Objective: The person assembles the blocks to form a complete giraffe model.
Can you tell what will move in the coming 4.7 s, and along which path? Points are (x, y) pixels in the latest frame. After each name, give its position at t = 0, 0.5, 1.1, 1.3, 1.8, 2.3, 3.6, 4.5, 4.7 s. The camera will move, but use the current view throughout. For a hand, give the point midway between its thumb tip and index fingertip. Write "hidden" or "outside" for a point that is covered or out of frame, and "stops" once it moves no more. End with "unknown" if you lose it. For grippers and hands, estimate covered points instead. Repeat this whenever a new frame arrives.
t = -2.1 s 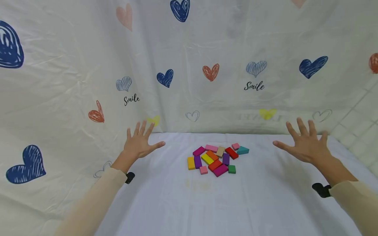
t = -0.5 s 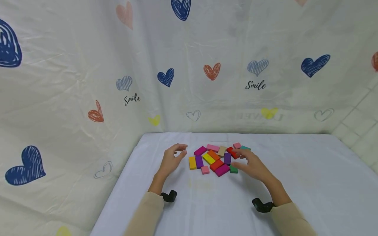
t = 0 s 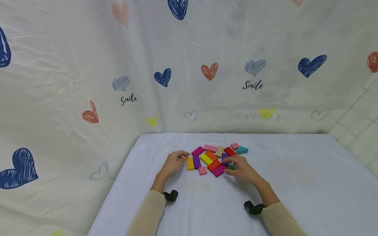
golden yellow rectangular block: (190, 163) (190, 167) (190, 171) (191, 173) (195, 179) (198, 177) (201, 180) stops
magenta rectangular block: (219, 170) (220, 171) (220, 173) (220, 174) (220, 179) (218, 185) (206, 189) (203, 189) (203, 189)
left hand: (193, 156) (192, 163) (192, 171) (193, 173) (197, 180) (200, 178) (202, 181) stops
right hand: (229, 167) (228, 171) (230, 173) (229, 174) (230, 180) (228, 185) (218, 191) stops

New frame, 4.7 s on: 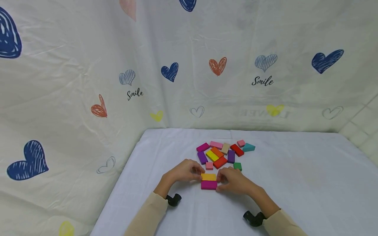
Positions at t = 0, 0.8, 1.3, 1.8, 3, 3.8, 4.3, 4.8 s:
orange-red rectangular block: (220, 162) (220, 162) (220, 162) (220, 162) (220, 162) (220, 165) (225, 169) (226, 182)
right hand: (223, 188) (220, 185) (220, 185) (222, 180) (229, 161) (229, 166) (234, 172) (236, 184)

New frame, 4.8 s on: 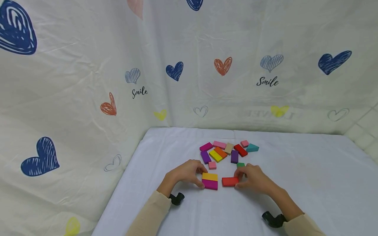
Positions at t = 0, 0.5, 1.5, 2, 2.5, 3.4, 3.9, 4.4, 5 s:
right hand: (240, 184) (238, 186) (235, 189) (235, 189) (235, 189) (244, 171) (243, 155) (239, 155) (242, 157)

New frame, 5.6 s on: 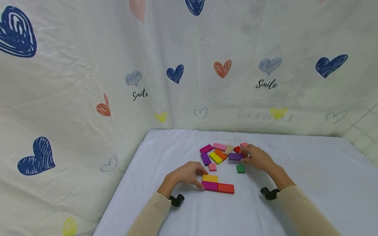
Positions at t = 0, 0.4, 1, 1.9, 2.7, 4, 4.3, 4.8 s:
dark purple rectangular block: (236, 157) (236, 165) (236, 180) (233, 181) (227, 181) stops
right hand: (246, 159) (246, 168) (246, 182) (242, 182) (235, 182) (236, 187) stops

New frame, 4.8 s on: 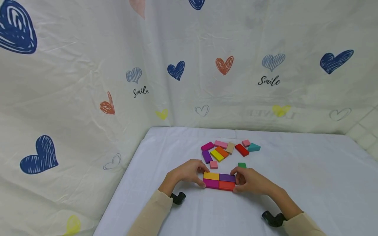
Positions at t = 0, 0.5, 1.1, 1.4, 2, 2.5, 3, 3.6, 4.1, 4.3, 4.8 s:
red rectangular block: (242, 150) (242, 150) (241, 149) (241, 149) (238, 154) (238, 154) (239, 153) (247, 160) (248, 185) (247, 192) (241, 201)
right hand: (237, 184) (243, 162) (249, 152) (250, 153) (247, 153) (244, 154) (245, 153) (253, 162) (255, 187) (253, 194) (247, 203)

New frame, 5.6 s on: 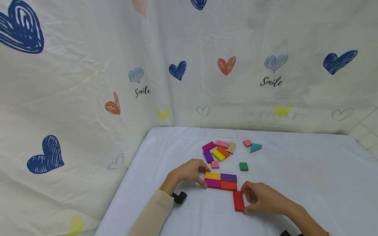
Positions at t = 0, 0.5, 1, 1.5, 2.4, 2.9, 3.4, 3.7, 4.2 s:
left hand: (214, 180) (214, 180) (214, 180) (214, 180) (213, 180) (214, 179) (214, 179) (214, 180) (212, 167)
right hand: (248, 203) (245, 202) (244, 202) (243, 202) (241, 185) (240, 184) (239, 186) (238, 184) (237, 183)

